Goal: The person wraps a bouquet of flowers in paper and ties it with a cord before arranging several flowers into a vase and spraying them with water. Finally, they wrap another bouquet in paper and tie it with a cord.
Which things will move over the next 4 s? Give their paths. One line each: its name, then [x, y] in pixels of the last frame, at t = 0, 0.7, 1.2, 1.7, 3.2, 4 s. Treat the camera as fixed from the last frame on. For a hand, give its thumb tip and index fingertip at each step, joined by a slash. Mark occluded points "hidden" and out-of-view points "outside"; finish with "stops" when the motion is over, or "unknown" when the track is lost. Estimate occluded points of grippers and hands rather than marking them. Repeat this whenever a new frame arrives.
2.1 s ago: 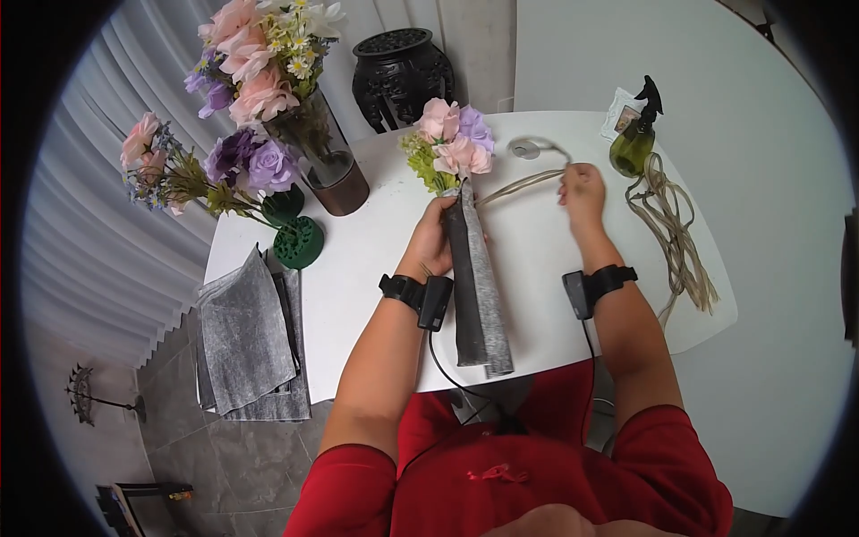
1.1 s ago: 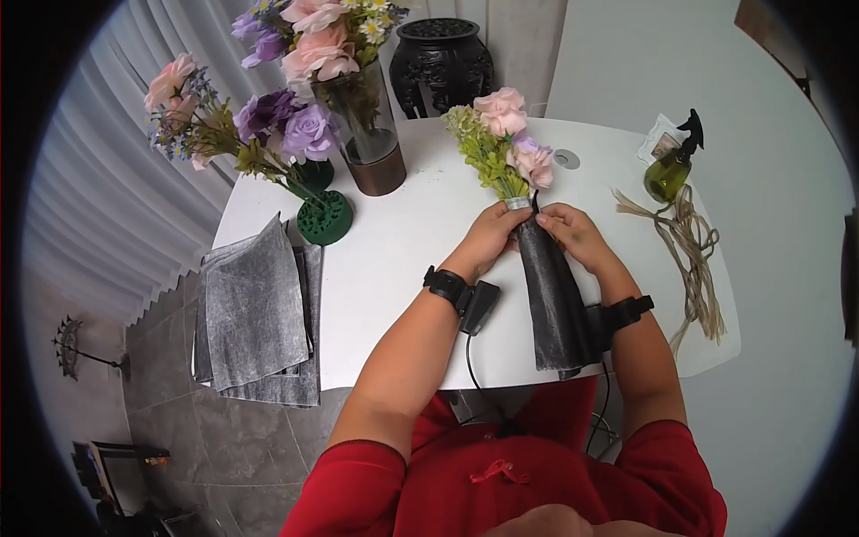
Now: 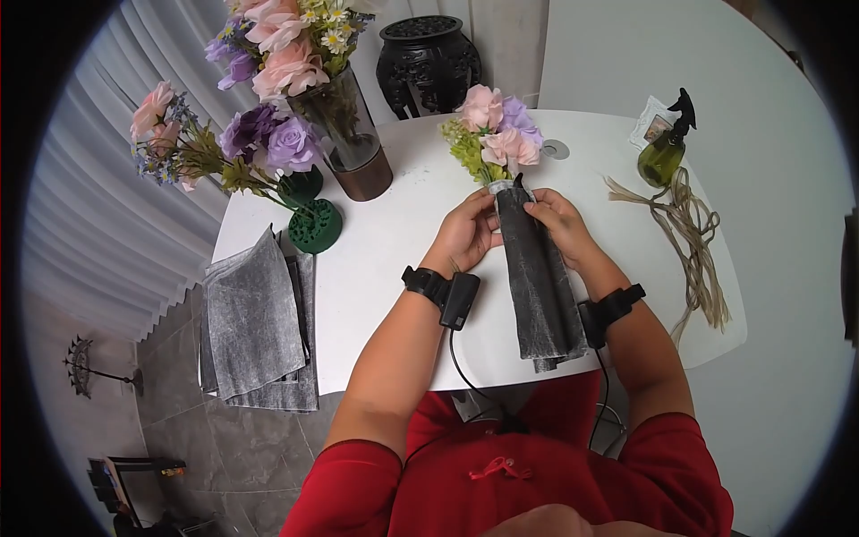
gray wrapping paper: [540, 279] [521, 283] [510, 263] [538, 261] [520, 264] [518, 269]
greenery bunch with small daisies: [468, 148] [477, 144] [492, 143] [512, 154] [534, 100] [558, 139]
purple flower stem: [521, 122] [533, 125] [496, 119] [463, 115] stops
pink flower stem: [497, 132] [508, 134] [532, 134] [534, 146] [489, 150] [489, 150]
left hand: [489, 196]/[504, 189] [523, 222]/[506, 193] [477, 188]/[496, 186] [473, 206]/[465, 172] [513, 216]/[514, 212] [529, 227]/[523, 214]
right hand: [527, 204]/[522, 201] [526, 207]/[521, 211] [559, 183]/[553, 184] [583, 187]/[585, 174] [549, 187]/[558, 164] [546, 188]/[543, 179]

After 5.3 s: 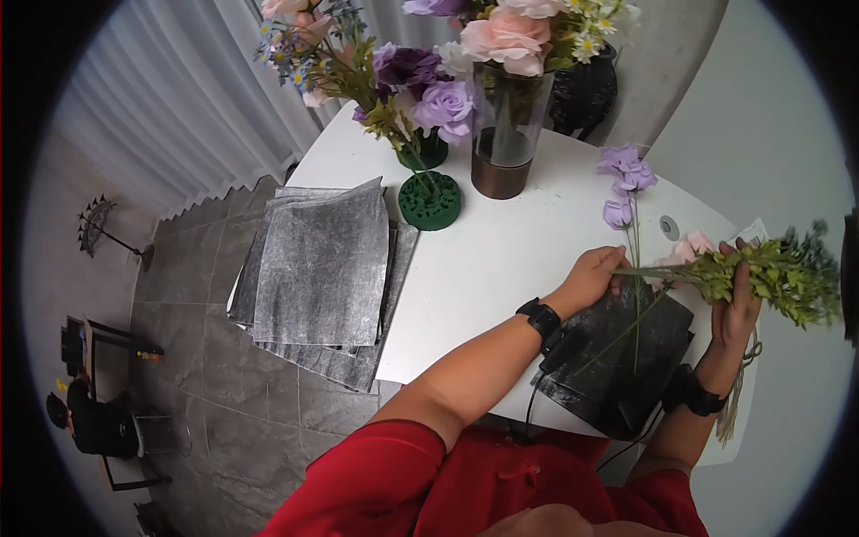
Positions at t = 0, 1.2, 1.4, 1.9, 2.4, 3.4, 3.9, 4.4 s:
gray wrapping paper: [617, 354] [558, 373] stops
greenery bunch with small daisies: [758, 273] [395, 76] [392, 78] [390, 83] [405, 85] [424, 65] [411, 73] [410, 80]
right hand: [745, 261]/[737, 241] [379, 136]/[388, 117] [385, 143]/[388, 133] [382, 159]/[391, 139] [394, 152]/[406, 124] [406, 112]/[414, 103] [399, 124]/[410, 109] [404, 134]/[411, 125]

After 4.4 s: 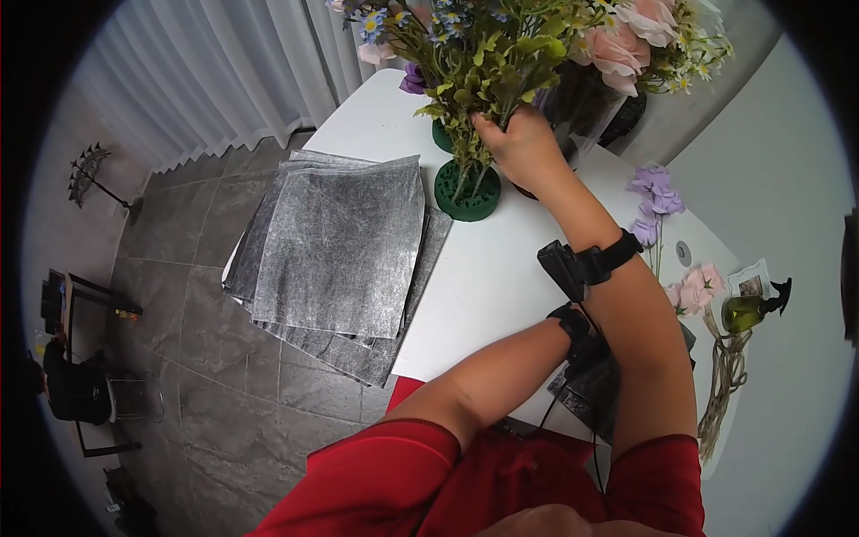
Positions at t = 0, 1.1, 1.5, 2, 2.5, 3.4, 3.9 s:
gray wrapping paper: [592, 388] [592, 388] [592, 388] [657, 372] [658, 373] [609, 347] [323, 246]
greenery bunch with small daisies: [499, 60] [517, 50] stops
purple flower stem: [652, 200] [652, 200] [652, 200] [728, 187] [694, 204] [706, 211] [706, 211]
pink flower stem: [694, 289] [694, 289] [705, 295] [736, 252] [726, 260] [733, 269] [733, 267]
left hand: [635, 292]/[637, 287] [646, 274]/[650, 279] [645, 274]/[649, 280] [642, 270]/[642, 269] [645, 298]/[646, 276] [593, 274]/[610, 224] [268, 172]/[265, 138]
right hand: [471, 116]/[476, 107] [688, 359]/[687, 366] [643, 325]/[653, 337] [714, 301]/[701, 294] [704, 300]/[694, 294] [709, 298]/[702, 290] [710, 297]/[701, 288]

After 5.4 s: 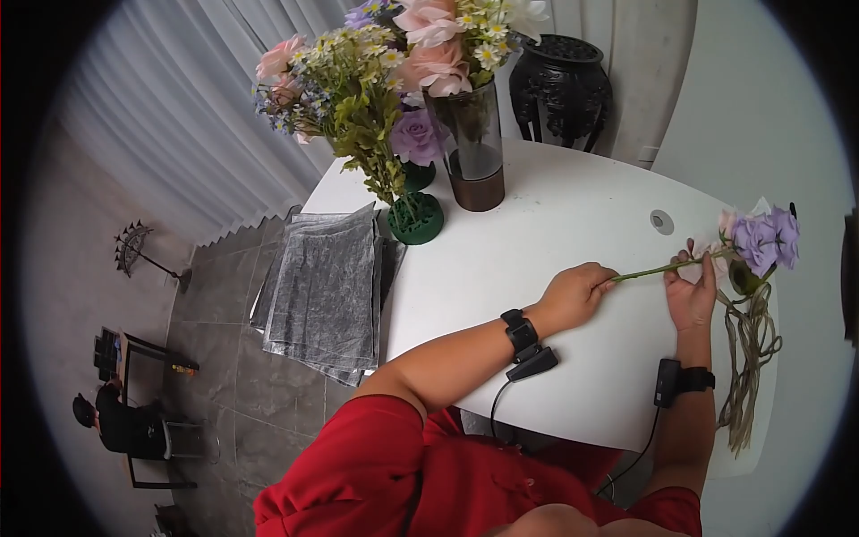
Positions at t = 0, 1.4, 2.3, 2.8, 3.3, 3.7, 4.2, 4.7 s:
purple flower stem: [762, 240] [702, 213] [725, 217] [724, 202] [649, 97] [677, 121] [659, 113] [643, 111]
pink flower stem: [714, 250] [707, 244] [734, 237] [731, 222] [794, 251] [376, 53] [356, 82] [376, 83]
left hand: [611, 284]/[614, 279] [615, 290]/[617, 283] [615, 293]/[614, 292] [613, 299]/[616, 301] [596, 255]/[601, 264] [612, 262]/[619, 253] [620, 256]/[628, 251] [604, 258]/[614, 256]
right hand: [705, 253]/[692, 246] [673, 258]/[667, 254] [679, 257]/[672, 256] [676, 260]/[667, 256] [740, 254]/[724, 256] [451, 145]/[453, 153] [391, 153]/[408, 156] [404, 172]/[418, 164]

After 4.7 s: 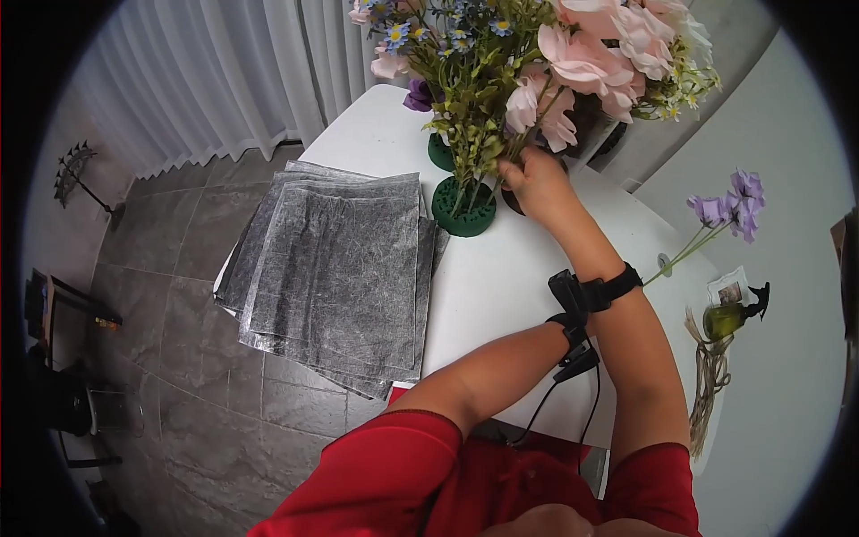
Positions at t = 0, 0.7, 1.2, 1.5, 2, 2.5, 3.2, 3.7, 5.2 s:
purple flower stem: [732, 208] [758, 182] [715, 118] [691, 88] [629, 71] [610, 81] [646, 86] stops
pink flower stem: [584, 70] [532, 38] stops
left hand: [638, 293]/[644, 292] [645, 288]/[647, 289] [637, 298]/[640, 297] [635, 296]/[640, 296] [638, 300]/[644, 298] [638, 306]/[642, 299] [634, 303]/[640, 297] [639, 301]/[641, 300] [397, 321]/[379, 285]
right hand: [498, 159]/[505, 153] [700, 239]/[694, 235] [579, 172]/[578, 160] [559, 150]/[560, 140] [524, 154]/[524, 145] [511, 165]/[517, 156] [664, 280]/[662, 274] [648, 275]/[646, 268] [640, 274]/[637, 268]

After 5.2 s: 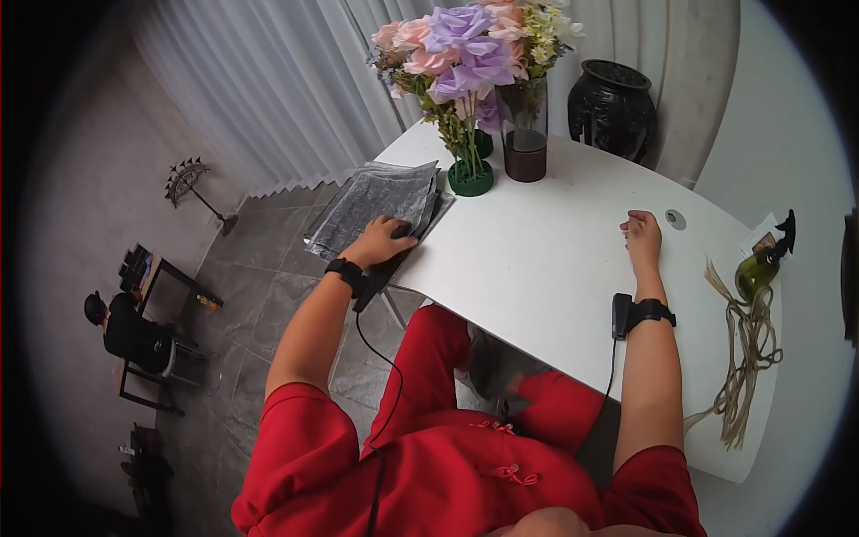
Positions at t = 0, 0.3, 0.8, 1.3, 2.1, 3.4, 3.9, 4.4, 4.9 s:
gray wrapping paper: [380, 215] [378, 220] [384, 225] [399, 238] [402, 244] [388, 232] [407, 237] [402, 266] [411, 274]
stack of gray paper sheets: [381, 220] [381, 225] [389, 228] [400, 241] [403, 245] [405, 244] [408, 248] [403, 268] [412, 276]
left hand: [408, 241]/[402, 222] [363, 221]/[356, 210] [348, 215]/[326, 201] [352, 242]/[338, 231] [358, 223]/[341, 212] [348, 211]/[338, 207] [357, 212]/[347, 213] [346, 244]/[343, 245] [350, 261]/[352, 263]
right hand: [631, 218]/[629, 214] [629, 217]/[627, 212] [617, 227]/[614, 223] [463, 224]/[459, 225] [453, 253]/[461, 240] [463, 235]/[463, 234] [454, 241]/[454, 240] [442, 263]/[466, 267] [456, 251]/[476, 251]

